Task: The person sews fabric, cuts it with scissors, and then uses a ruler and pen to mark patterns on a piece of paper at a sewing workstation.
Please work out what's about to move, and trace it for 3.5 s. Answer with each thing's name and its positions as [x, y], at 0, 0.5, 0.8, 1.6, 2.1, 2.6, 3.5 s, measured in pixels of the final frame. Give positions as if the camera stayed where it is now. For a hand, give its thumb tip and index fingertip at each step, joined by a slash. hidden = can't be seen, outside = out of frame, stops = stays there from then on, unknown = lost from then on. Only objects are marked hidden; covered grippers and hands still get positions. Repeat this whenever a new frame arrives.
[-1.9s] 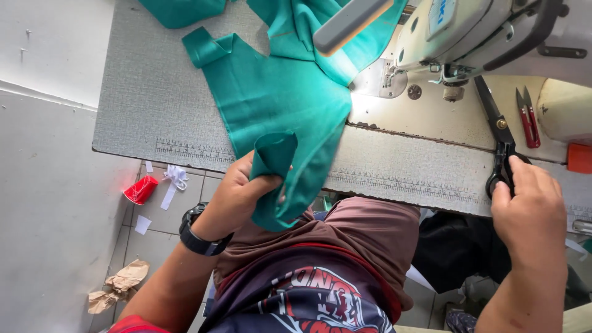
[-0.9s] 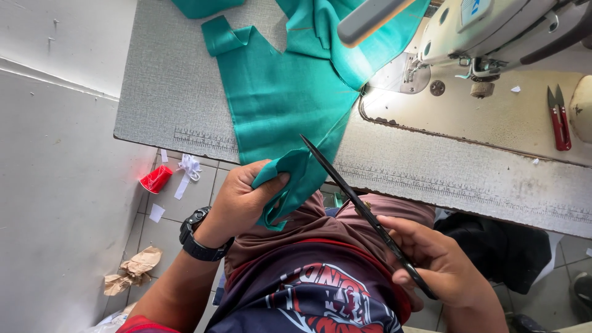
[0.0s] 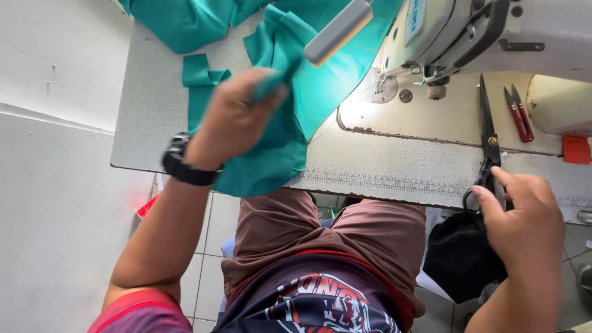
large black tailor's scissors: [491, 143] [496, 143] [496, 143] [496, 143] [496, 143] [494, 146] [427, 199]
teal sewn garment fabric: [273, 116] [287, 113] [287, 132] [289, 120] [297, 127] [290, 127] [290, 127]
left hand: [281, 93]/[283, 76] [275, 209]/[262, 212] [214, 258]/[217, 245] [298, 103]/[271, 54] [299, 103]/[274, 56] [300, 103]/[274, 57] [295, 99]/[262, 50]
right hand: [477, 192]/[493, 170] [290, 245]/[298, 188] [286, 246]/[280, 204] [412, 190]/[407, 187] [431, 143]/[431, 144] [488, 200]/[496, 179] [442, 257]/[438, 214]

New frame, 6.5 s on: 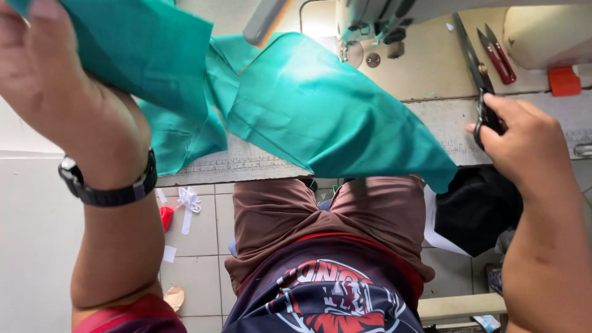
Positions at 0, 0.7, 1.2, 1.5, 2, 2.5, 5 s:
teal sewn garment fabric: [268, 102] [279, 141] [447, 253] [281, 206] [267, 196] [280, 202] outside
left hand: [57, 21]/outside [398, 194]/[398, 181] [290, 249]/[292, 240] [220, 237]/[209, 211] [299, 221]/[302, 194] [274, 216]/[273, 194] [404, 164]/[407, 160]
right hand: [477, 130]/[486, 96] [380, 213]/[387, 165] [546, 238]/[528, 246] [363, 223]/[351, 194] [333, 158]/[342, 125] [292, 218]/[281, 182] outside

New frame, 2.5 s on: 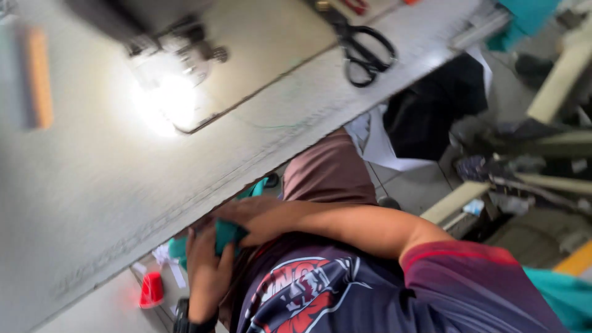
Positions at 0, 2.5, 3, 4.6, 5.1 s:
teal sewn garment fabric: [225, 233] outside outside hidden hidden
left hand: [229, 247]/[219, 226] [305, 147]/[306, 142] [338, 141]/[340, 132] unknown
right hand: [243, 242]/[216, 214] outside [442, 153]/[438, 153] [348, 95]/[346, 97] [358, 140]/[358, 142]

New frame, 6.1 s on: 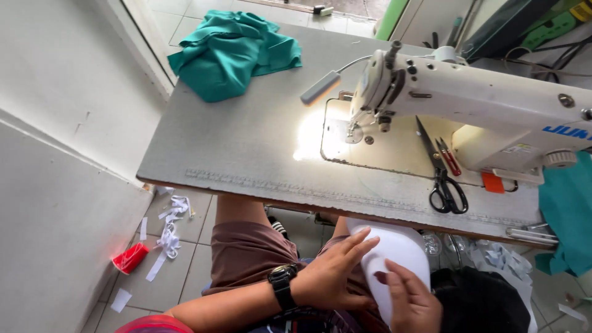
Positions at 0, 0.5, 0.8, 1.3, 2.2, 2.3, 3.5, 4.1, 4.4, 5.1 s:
white rectangular pattern sheet: [396, 259] [351, 252] [333, 255] [320, 251] [256, 192] [253, 196] [244, 201] [256, 191] stops
left hand: [369, 305]/[375, 240] [300, 273]/[321, 244] [291, 259]/[308, 248] [261, 259]/[276, 250] [236, 232]/[237, 210] [282, 212]/[286, 193] [305, 192]/[299, 172] [304, 191]/[303, 174] [302, 190]/[300, 170] [288, 170]/[298, 158]
right hand: [391, 275]/[386, 263] [319, 285]/[318, 258] [332, 276]/[336, 243] [382, 263]/[382, 246] [293, 241]/[291, 223] [287, 243]/[285, 224] [337, 210]/[340, 211] [316, 208]/[316, 207] [385, 216]/[372, 221] [469, 270]/[466, 272]

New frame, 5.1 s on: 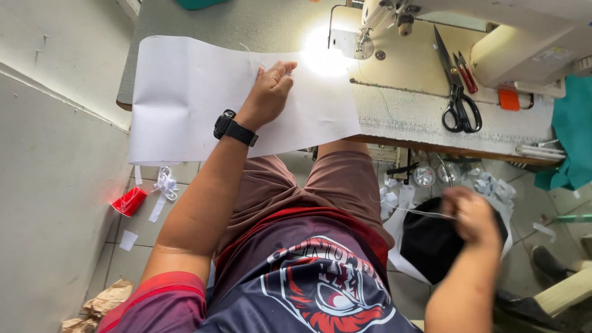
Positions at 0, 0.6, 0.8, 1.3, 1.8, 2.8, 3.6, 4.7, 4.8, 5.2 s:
white rectangular pattern sheet: [242, 104] [242, 104] [242, 104] [242, 104] [242, 104] [242, 104] [259, 98] [228, 106] [230, 107] [234, 109]
left hand: [289, 76]/[298, 64] [300, 94]/[309, 70] [303, 112]/[311, 90] [304, 115]/[307, 100] [301, 117]/[308, 98] [272, 81]/[273, 81] [134, 40]/[136, 42] [92, 83]/[69, 65] [88, 85]/[63, 63] [73, 88]/[19, 66]
right hand: [453, 192]/[449, 193] [368, 154]/[368, 156] [307, 81]/[309, 79] [261, 52]/[267, 54] [310, 26]/[316, 40] [350, 105]/[349, 108] [337, 89]/[340, 90] [322, 99]/[328, 97] [322, 98]/[328, 96] [311, 93]/[318, 92]

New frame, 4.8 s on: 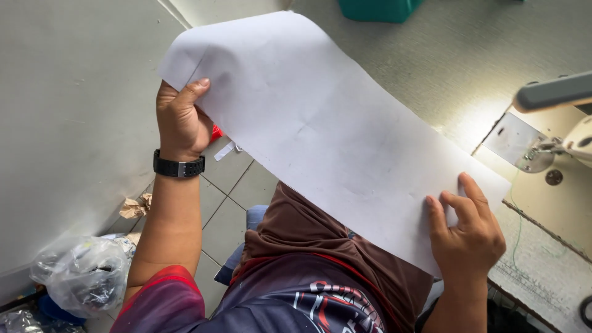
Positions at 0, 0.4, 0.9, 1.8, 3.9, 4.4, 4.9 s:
white rectangular pattern sheet: [328, 139] [340, 131] [368, 130] outside stops
left hand: [206, 84]/[194, 54] [193, 77]/[156, 46] [413, 180]/[434, 156] [418, 185]/[436, 157] unknown
right hand: [433, 196]/[443, 199] [425, 188]/[434, 191] [423, 180]/[434, 176] [528, 257]/[521, 258] unknown

